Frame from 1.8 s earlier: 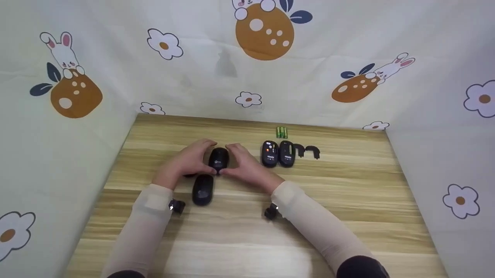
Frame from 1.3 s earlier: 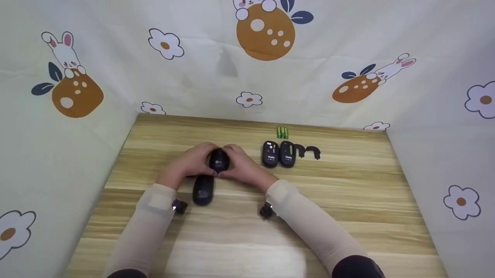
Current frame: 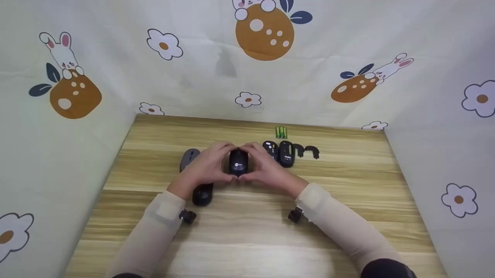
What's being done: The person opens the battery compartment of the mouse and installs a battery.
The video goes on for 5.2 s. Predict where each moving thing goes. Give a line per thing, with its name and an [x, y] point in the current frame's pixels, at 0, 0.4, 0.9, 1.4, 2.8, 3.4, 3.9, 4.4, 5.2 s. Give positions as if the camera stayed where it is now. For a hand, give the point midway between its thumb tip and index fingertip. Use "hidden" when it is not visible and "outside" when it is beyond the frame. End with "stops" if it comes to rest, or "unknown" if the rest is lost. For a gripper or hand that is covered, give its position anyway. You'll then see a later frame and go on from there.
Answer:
black mouse with white logo: [239, 162] [247, 166] [259, 173] [266, 175] [272, 171] [273, 171] [272, 170] [272, 172] [271, 177]
left hand: [233, 165] [241, 168] [253, 175] [261, 176] [268, 173] stops
right hand: [236, 165] [245, 169] [256, 176] [263, 177] [274, 176] [273, 174] stops

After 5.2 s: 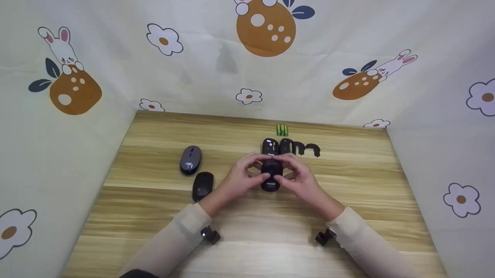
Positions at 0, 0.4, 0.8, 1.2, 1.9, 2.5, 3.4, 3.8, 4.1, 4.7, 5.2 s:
black battery cover: [272, 165] [272, 166] [272, 166] [273, 164] [275, 162] [286, 154] [302, 148] [312, 145] [318, 144] [327, 145] [330, 146]
right hand: [271, 170] [270, 171] [270, 171] [271, 170] [273, 165] [284, 156] [299, 152] [310, 148] [317, 147] [325, 148] [329, 148]

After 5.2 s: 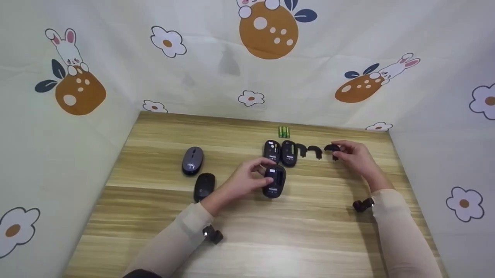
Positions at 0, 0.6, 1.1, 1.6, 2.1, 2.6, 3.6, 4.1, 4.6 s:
right hand: [330, 150] [328, 152] [328, 153] [328, 153] [328, 150] [314, 141] [285, 132] stops

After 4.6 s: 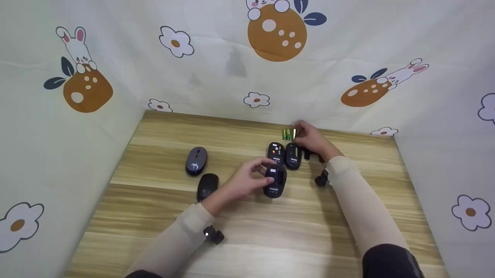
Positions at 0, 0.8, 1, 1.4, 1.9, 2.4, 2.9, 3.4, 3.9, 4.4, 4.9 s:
green battery: [295, 133] [299, 130] [299, 132] [296, 141] [294, 150] [288, 161] [283, 170] stops
right hand: [290, 137] [295, 132] [295, 134] [292, 142] [291, 150] [285, 160] [280, 168] stops

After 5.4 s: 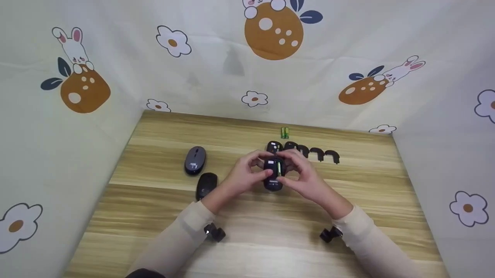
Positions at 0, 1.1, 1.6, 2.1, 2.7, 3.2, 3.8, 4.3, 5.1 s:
black mouse with white logo: [274, 174] [271, 169] [265, 164] [258, 157] [255, 150] stops
green battery: [279, 168] [277, 163] [270, 160] [263, 152] [260, 146] stops
left hand: [270, 166] [266, 168] [259, 167] [251, 159] [251, 152] stops
right hand: [273, 169] [272, 170] [266, 167] [258, 159] [255, 154] stops

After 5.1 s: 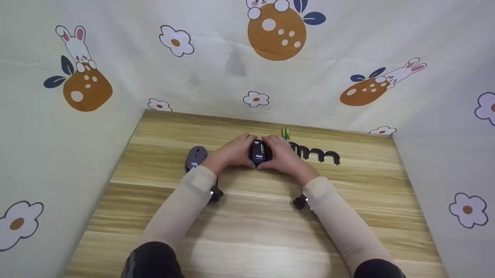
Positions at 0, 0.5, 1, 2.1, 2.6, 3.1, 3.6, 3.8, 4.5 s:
plain black mouse: [215, 185] [215, 185] [215, 185] [213, 185] [213, 186] [218, 184] [229, 184] [235, 184] [253, 182]
left hand: [253, 155] [243, 154] [225, 166] [204, 188] [204, 191] [209, 190] [218, 188] [224, 187] [242, 185]
right hand: [257, 154] [258, 155] [252, 167] [216, 188] [206, 191] [211, 190] [220, 190] [226, 188] [246, 185]

